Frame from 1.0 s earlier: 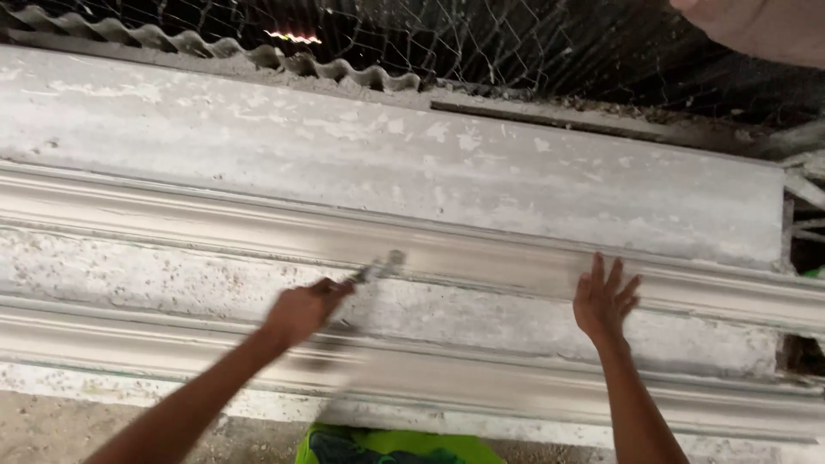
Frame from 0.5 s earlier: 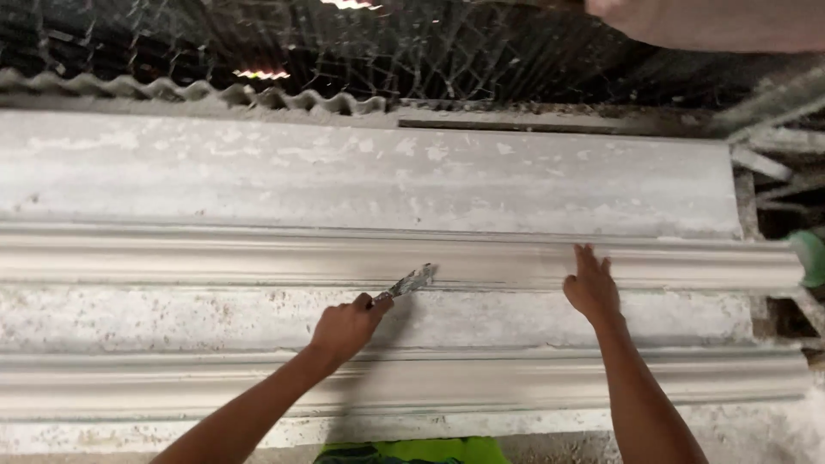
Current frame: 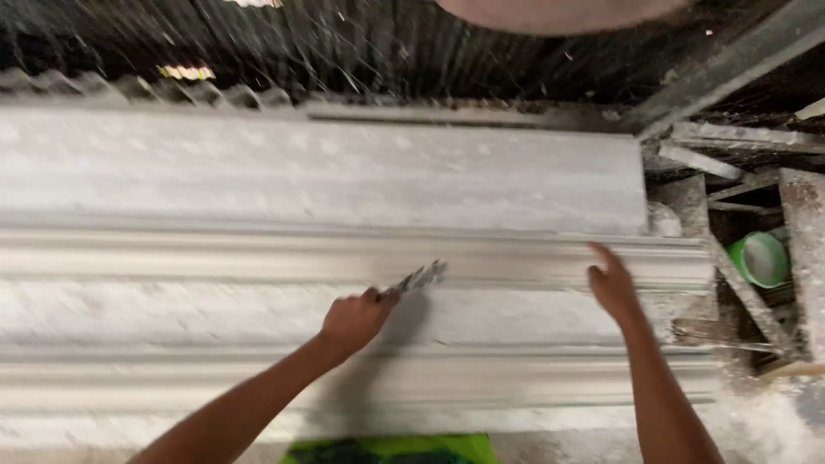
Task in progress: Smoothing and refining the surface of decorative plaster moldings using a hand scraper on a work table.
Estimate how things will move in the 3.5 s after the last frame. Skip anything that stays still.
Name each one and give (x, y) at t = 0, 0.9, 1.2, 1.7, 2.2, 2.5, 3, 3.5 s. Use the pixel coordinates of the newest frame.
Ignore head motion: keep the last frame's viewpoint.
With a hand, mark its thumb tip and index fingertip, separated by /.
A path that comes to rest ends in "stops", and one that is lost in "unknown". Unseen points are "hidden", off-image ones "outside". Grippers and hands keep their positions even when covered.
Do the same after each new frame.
metal hand scraper with dark handle: (410, 282) (491, 286) (534, 286) (560, 287) (680, 288) (705, 288) (523, 306) (344, 459)
left hand: (379, 304)/(392, 297) (471, 308)/(484, 299) (516, 308)/(521, 303) (542, 310)/(548, 305) (662, 320)/(665, 312) (688, 317)/(691, 312) (514, 333)/(509, 301) outside
right hand: (594, 266)/(591, 243) (688, 266)/(706, 268) (688, 264)/(707, 266) (687, 267)/(703, 268) (760, 261)/(701, 266) (756, 267)/(714, 268) (743, 324)/(725, 330) (415, 405)/(406, 386)

